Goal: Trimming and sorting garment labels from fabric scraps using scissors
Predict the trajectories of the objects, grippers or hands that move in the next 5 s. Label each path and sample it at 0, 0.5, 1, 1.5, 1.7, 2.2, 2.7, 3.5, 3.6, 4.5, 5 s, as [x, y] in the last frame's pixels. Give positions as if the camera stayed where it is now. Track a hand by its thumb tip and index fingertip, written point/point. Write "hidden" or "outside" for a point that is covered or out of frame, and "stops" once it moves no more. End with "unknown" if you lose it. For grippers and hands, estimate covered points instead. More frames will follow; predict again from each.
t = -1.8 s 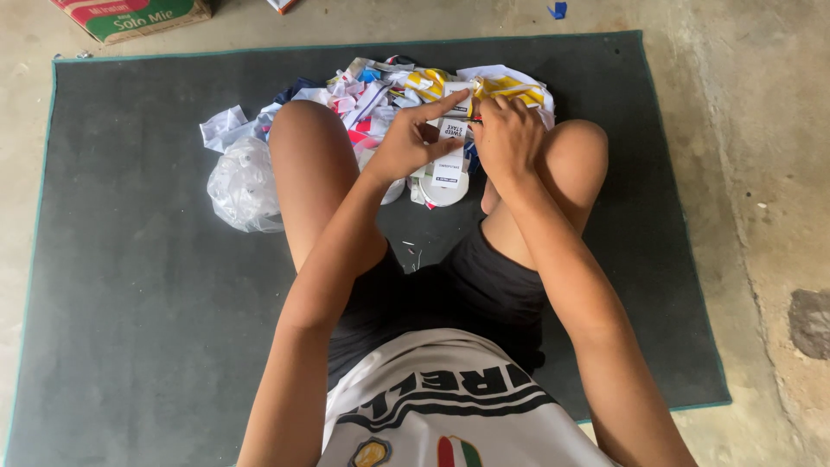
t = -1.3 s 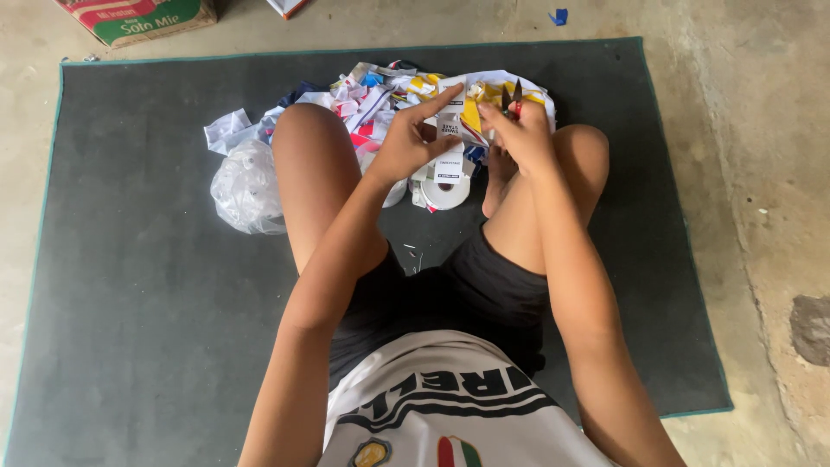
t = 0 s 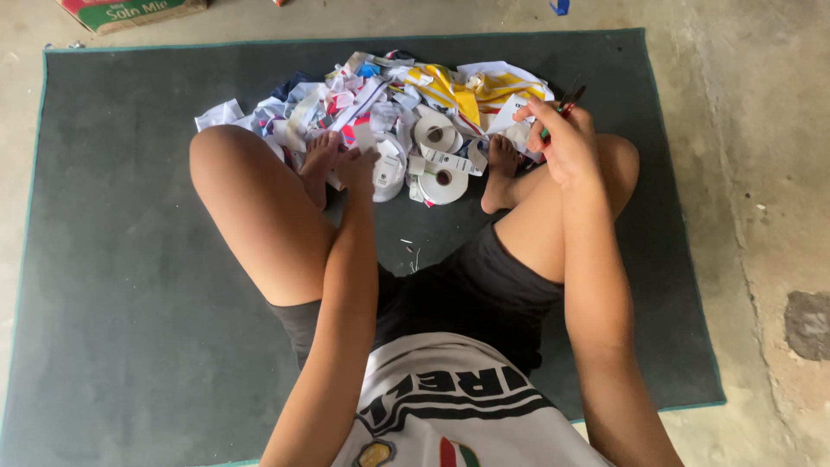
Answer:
small thread snips: [565, 106] [563, 105] [550, 104] [525, 105] [511, 104] [507, 115] [476, 148] [484, 122] [481, 125] [476, 129] [476, 129]
white printed label strip: [511, 117] [510, 120] [502, 124] [482, 132] [475, 126] [472, 112] [443, 130] [447, 142] [449, 143] stops
cut white garment label: [364, 137] [365, 153] [368, 161] hidden hidden hidden hidden hidden hidden hidden hidden
left hand: [372, 150]/[367, 151] [366, 155]/[359, 158] [362, 156]/[340, 158] [458, 134]/[448, 92] [472, 134]/[476, 98] [473, 94]/[489, 77] [453, 123]/[450, 79] [453, 141]/[452, 92] [457, 143]/[459, 92] [456, 149]/[462, 100] [458, 149]/[462, 98]
right hand: [531, 99]/[521, 110] [528, 98]/[520, 108] [515, 102]/[505, 120] [492, 108]/[482, 123] [479, 113]/[477, 128] [474, 122]/[473, 137] [450, 168]/[447, 171] [489, 123]/[501, 129] [486, 124]/[497, 129] [485, 130]/[488, 133] [485, 129]/[489, 133]

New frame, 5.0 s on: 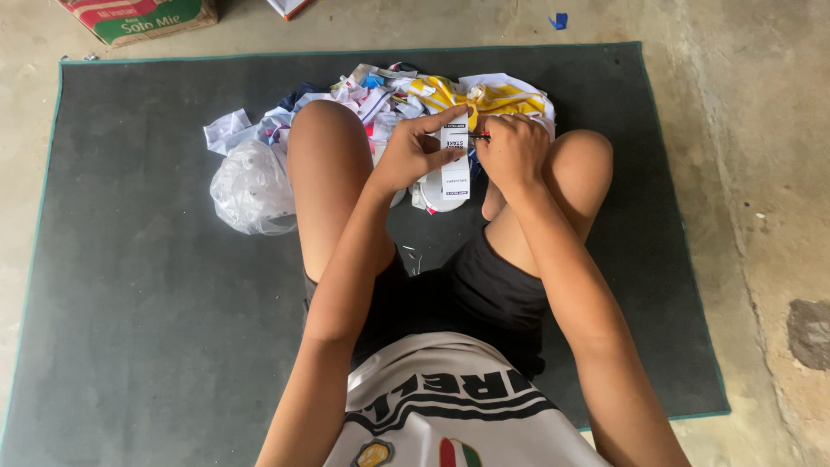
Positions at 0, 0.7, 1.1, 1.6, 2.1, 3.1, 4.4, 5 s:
small thread snips: [479, 136] [478, 135] [478, 134] [477, 137] [474, 136] [502, 130] [519, 109] [514, 108]
white printed label strip: [454, 154] [455, 154] [455, 155] [455, 155] [456, 156] [456, 131] [455, 148] [453, 152]
cut white garment label: hidden hidden hidden hidden hidden [454, 173] [373, 170] hidden
left hand: [462, 155]/[466, 105] [462, 153]/[466, 104] [462, 153]/[467, 104] [463, 155]/[469, 105] [464, 156]/[470, 108] [462, 159]/[466, 114] [373, 165]/[356, 160] [412, 117]/[404, 114]
right hand: [488, 136]/[491, 140] [486, 134]/[489, 137] [485, 132]/[489, 137] [484, 133]/[486, 137] [484, 137]/[484, 137] [472, 133]/[465, 137] [486, 106]/[480, 114] [481, 107]/[476, 115]

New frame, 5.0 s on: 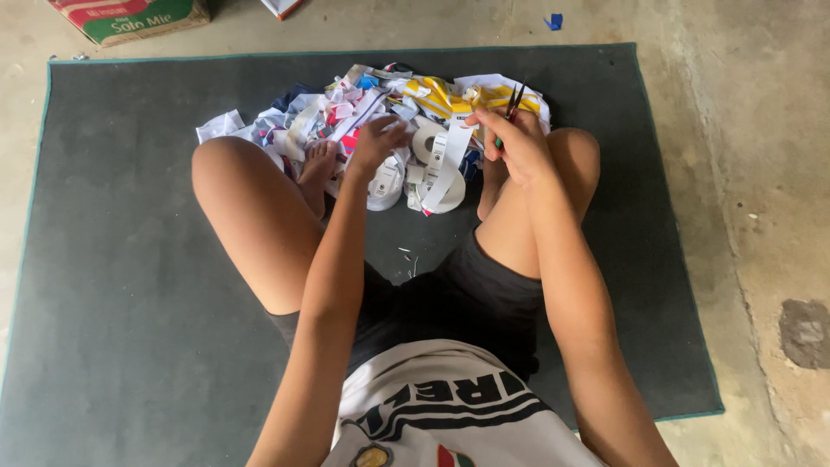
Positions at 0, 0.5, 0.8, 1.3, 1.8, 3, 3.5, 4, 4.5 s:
small thread snips: [511, 109] [511, 106] [501, 124] [481, 146] [503, 132] [474, 139] stops
white printed label strip: [450, 153] [445, 150] [456, 137] [433, 143] [429, 134] [447, 157] stops
left hand: [409, 118]/[400, 114] [454, 115]/[448, 98] [462, 119]/[473, 109] [438, 114]/[442, 91] [443, 146]/[439, 86] [457, 151]/[467, 109] stops
right hand: [478, 108]/[473, 116] [478, 104]/[473, 113] [469, 132]/[464, 140] [459, 175]/[450, 175] [469, 137]/[474, 147] [480, 136]/[488, 142] stops

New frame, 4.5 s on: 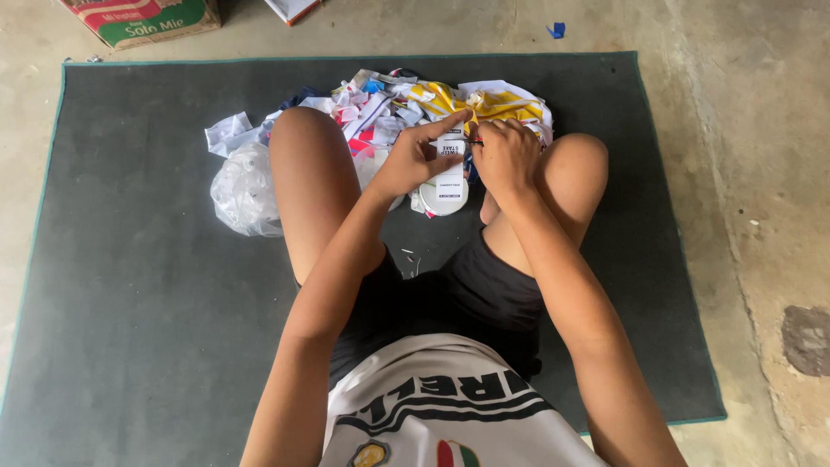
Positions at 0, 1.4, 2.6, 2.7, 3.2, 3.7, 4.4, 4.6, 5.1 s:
small thread snips: [472, 141] [466, 142] [468, 139] [478, 135] [499, 132] [537, 114] [544, 113] [543, 111] [530, 114]
white printed label strip: [449, 161] [448, 161] [447, 158] [448, 131] [451, 132] [467, 132] [461, 139] [458, 141] [451, 146]
cut white garment label: hidden hidden hidden [447, 171] [446, 174] [441, 170] [397, 169] [369, 164] hidden
left hand: [462, 156]/[468, 109] [462, 158]/[469, 108] [460, 159]/[465, 106] [458, 158]/[462, 105] [459, 162]/[468, 115] [448, 161]/[457, 117] [401, 151]/[397, 144] [378, 176]/[375, 173] [391, 165]/[365, 149]
right hand: [482, 144]/[484, 142] [477, 144]/[481, 142] [475, 136]/[484, 142] [478, 132]/[487, 138] [469, 138]/[458, 133] [506, 112]/[490, 113] [513, 105]/[496, 107] [509, 107]/[492, 109] [495, 113]/[483, 114]

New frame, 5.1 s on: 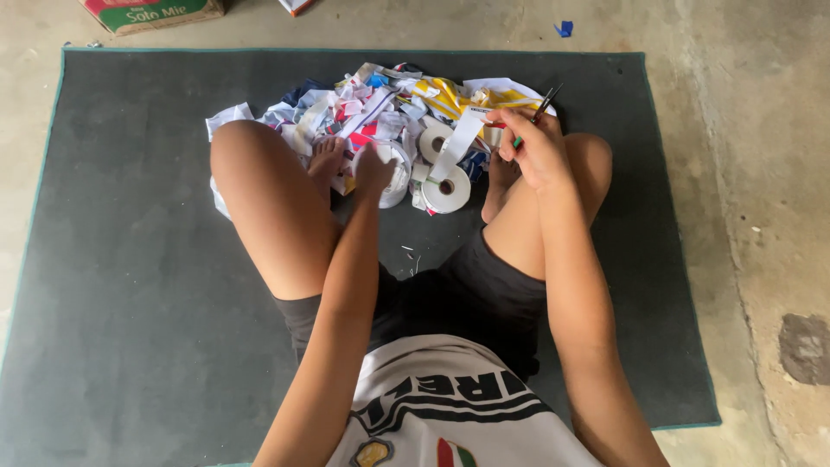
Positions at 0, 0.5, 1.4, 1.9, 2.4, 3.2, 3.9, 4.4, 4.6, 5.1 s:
small thread snips: [539, 112] [518, 121] [516, 128] [492, 135] [486, 139] stops
white printed label strip: [458, 141] [465, 130] [438, 121] [458, 150] [459, 154] [459, 155] [459, 156] [459, 155] [459, 155] [457, 145]
left hand: [396, 159]/[370, 143] [459, 123]/[467, 92] [443, 120]/[445, 78] [468, 155]/[476, 103] [466, 158]/[474, 109] [467, 158]/[475, 105] [467, 158]/[476, 106] [467, 158]/[475, 106] [465, 160]/[473, 108] [462, 150]/[466, 98]
right hand: [504, 109]/[492, 110] [484, 124]/[478, 124] [489, 128]/[498, 151] [499, 135]/[508, 139] [495, 138]/[500, 141] [495, 135]/[499, 141] [490, 127]/[495, 141] [489, 135]/[493, 138] [490, 135]/[493, 139] [496, 131]/[496, 138]

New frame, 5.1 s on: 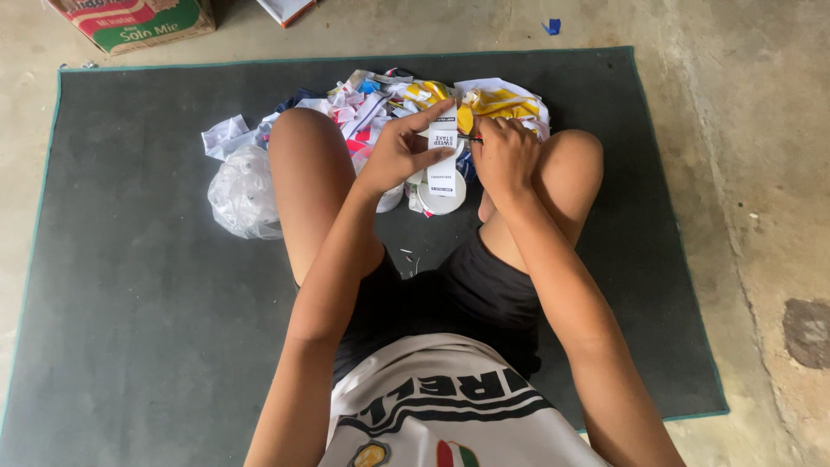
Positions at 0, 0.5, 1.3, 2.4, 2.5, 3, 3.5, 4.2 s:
small thread snips: [472, 139] [469, 138] [468, 140] [509, 119] [523, 110] [526, 109] [536, 109] [524, 116]
white printed label strip: [442, 148] [445, 157] [453, 135] [456, 132] [465, 131] [482, 131] [484, 127] [476, 134]
cut white garment label: hidden hidden [449, 173] [434, 164] [435, 153] [433, 147] [359, 165] hidden
left hand: [448, 153]/[448, 101] [453, 160]/[455, 108] [458, 164]/[465, 117] [441, 158]/[444, 116] [445, 155]/[439, 105] [437, 147]/[429, 113] [376, 169]/[369, 179] [414, 106]/[402, 97]
right hand: [482, 132]/[482, 138] [481, 138]/[481, 139] [476, 139]/[479, 143] [481, 120]/[472, 119] [491, 114]/[483, 108] [532, 87]/[500, 88] [556, 87]/[500, 91] [489, 112]/[482, 96]

